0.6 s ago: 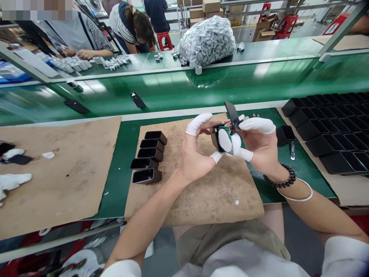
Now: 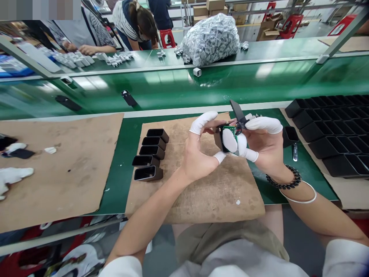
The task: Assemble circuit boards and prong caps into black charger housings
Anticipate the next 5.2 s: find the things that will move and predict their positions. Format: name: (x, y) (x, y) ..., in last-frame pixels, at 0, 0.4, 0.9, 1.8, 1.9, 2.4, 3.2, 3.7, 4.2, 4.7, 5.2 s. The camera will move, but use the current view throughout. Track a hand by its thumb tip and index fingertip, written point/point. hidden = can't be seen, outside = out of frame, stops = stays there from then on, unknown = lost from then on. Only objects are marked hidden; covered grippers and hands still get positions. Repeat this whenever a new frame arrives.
circuit board with wired prong cap: (230, 138) (229, 138) (231, 139) (224, 136) (223, 138) (223, 137) (221, 137) (219, 134) stops
left hand: (235, 154)/(216, 115) (236, 151)/(215, 113) (237, 151)/(217, 114) (230, 149)/(214, 118) (228, 153)/(214, 123) (225, 150)/(214, 125) (222, 150)/(212, 127) (198, 129)/(192, 113) (211, 141)/(212, 128) (211, 138)/(217, 132) (212, 141)/(213, 136)
right hand: (233, 153)/(247, 128) (233, 154)/(249, 128) (235, 153)/(247, 126) (226, 151)/(230, 125) (233, 142)/(234, 121) (230, 133)/(228, 127) (219, 145)/(219, 141) (218, 140)/(216, 134) (215, 145)/(211, 138) (217, 141)/(216, 132) (217, 142)/(214, 134)

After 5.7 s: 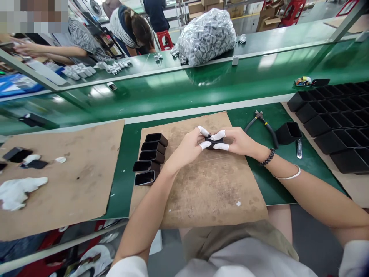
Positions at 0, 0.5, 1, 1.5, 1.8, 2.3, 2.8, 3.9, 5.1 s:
black charger housing: (212, 142) (217, 137) (214, 132) (211, 133) (210, 122) (206, 149) (210, 142) (107, 113) (107, 113)
circuit board with wired prong cap: (212, 139) (217, 133) (219, 132) (221, 131) (223, 130) (210, 146) (215, 140) hidden hidden
black charger housing: (156, 139) (156, 139) (156, 139) (156, 139) (156, 139) (156, 139) (156, 139) (182, 134) (200, 142)
circuit board with wired prong cap: (304, 82) (304, 82) (304, 82) (304, 82) (304, 82) (304, 82) (304, 82) (218, 94) (216, 133)
left hand: (210, 143)/(209, 138) (194, 126)/(188, 117) (219, 144)/(207, 121) (222, 141)/(205, 124) (202, 128)/(201, 128) (208, 130)/(214, 137) (206, 135)/(211, 135) (182, 138)/(181, 123) (203, 151)/(202, 136)
right hand: (213, 147)/(210, 143) (215, 138)/(214, 135) (218, 126)/(216, 129) (220, 128)/(217, 126) (224, 135)/(226, 121) (223, 142)/(221, 144) (219, 150)/(214, 136) (223, 101)/(212, 100) (224, 135)/(223, 133)

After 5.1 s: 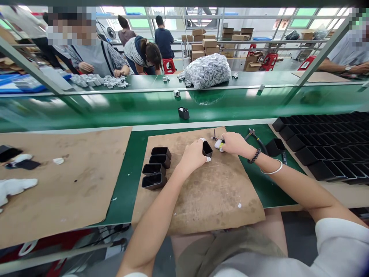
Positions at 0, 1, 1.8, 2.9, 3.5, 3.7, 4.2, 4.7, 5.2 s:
black charger housing: (206, 149) (211, 146) (217, 145) (220, 145) (225, 158) (226, 159) (219, 150) (218, 150) (219, 143)
circuit board with wired prong cap: (219, 143) (224, 142) (226, 143) (229, 143) (227, 144) (227, 145) (225, 146) (222, 146) (221, 140)
left hand: (208, 158)/(206, 145) (214, 156)/(215, 139) (217, 154)/(219, 134) (216, 152)/(220, 134) (225, 162)/(225, 152) (224, 166)/(223, 154) (223, 160)/(219, 145) (218, 160)/(216, 149) (201, 144)/(203, 137)
right hand: (225, 145)/(224, 145) (221, 155)/(220, 139) (224, 156)/(221, 138) (225, 154)/(222, 140) (233, 145)/(235, 126) (233, 140)/(234, 135) (228, 143)/(227, 142) (219, 154)/(219, 150) (220, 149)/(220, 146)

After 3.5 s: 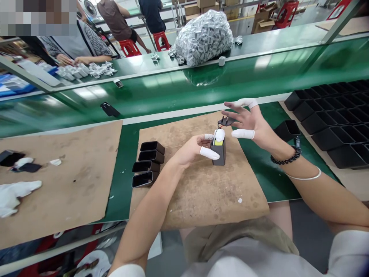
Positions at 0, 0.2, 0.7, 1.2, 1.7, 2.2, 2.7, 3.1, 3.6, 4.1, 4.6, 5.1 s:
black charger housing: (219, 153) (220, 154) (215, 142) (214, 141) (214, 134) (212, 140) (212, 141) (213, 142) (212, 133) (215, 135) (216, 133) (214, 138)
left hand: (220, 157)/(222, 144) (219, 162)/(219, 146) (221, 152)/(216, 134) (216, 151)/(214, 139) (195, 135)/(197, 126) (195, 131)/(199, 124) (211, 141)/(213, 132) (213, 142)/(214, 132) (220, 142)/(209, 119) (218, 145)/(211, 124) (223, 144)/(208, 120) (229, 150)/(210, 117)
right hand: (230, 136)/(233, 110) (229, 130)/(230, 123) (224, 133)/(224, 131) (217, 145)/(216, 140) (216, 139)/(216, 136) (213, 145)/(212, 141) (213, 144)/(210, 139) (213, 144)/(210, 140) (218, 132)/(215, 130) (222, 124)/(221, 128) (222, 122)/(221, 126) (218, 135)/(215, 134)

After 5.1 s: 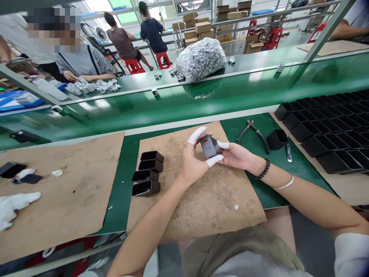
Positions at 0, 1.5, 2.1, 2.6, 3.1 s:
black charger housing: (210, 147) (213, 143) (210, 141) (209, 139) (199, 123)
circuit board with wired prong cap: hidden (220, 136) (217, 136) (219, 131) (198, 122)
left hand: (223, 158)/(205, 128) (218, 154)/(214, 140) (212, 143)/(211, 139) (197, 133)/(213, 140) (198, 139)/(207, 141)
right hand: (214, 144)/(211, 143) (219, 132)/(219, 133) (218, 138)/(218, 132) (212, 141)/(211, 126) (197, 125)/(192, 117)

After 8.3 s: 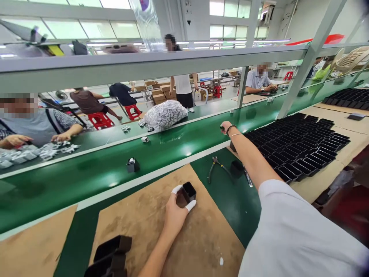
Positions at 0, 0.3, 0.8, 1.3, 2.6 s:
black charger housing: (186, 194) (164, 189) (163, 184) (171, 186) (185, 200)
circuit board with wired prong cap: (223, 129) (181, 170) (187, 194) (186, 190) (202, 192)
left hand: (195, 200)/(184, 187) (174, 188)/(157, 186) (172, 186)/(157, 184) (179, 191)/(161, 183) (189, 205)/(180, 189)
right hand: (212, 122)/(213, 123) (189, 161)/(193, 162) (193, 190)/(199, 183) (195, 191)/(191, 182) (192, 211)/(184, 193)

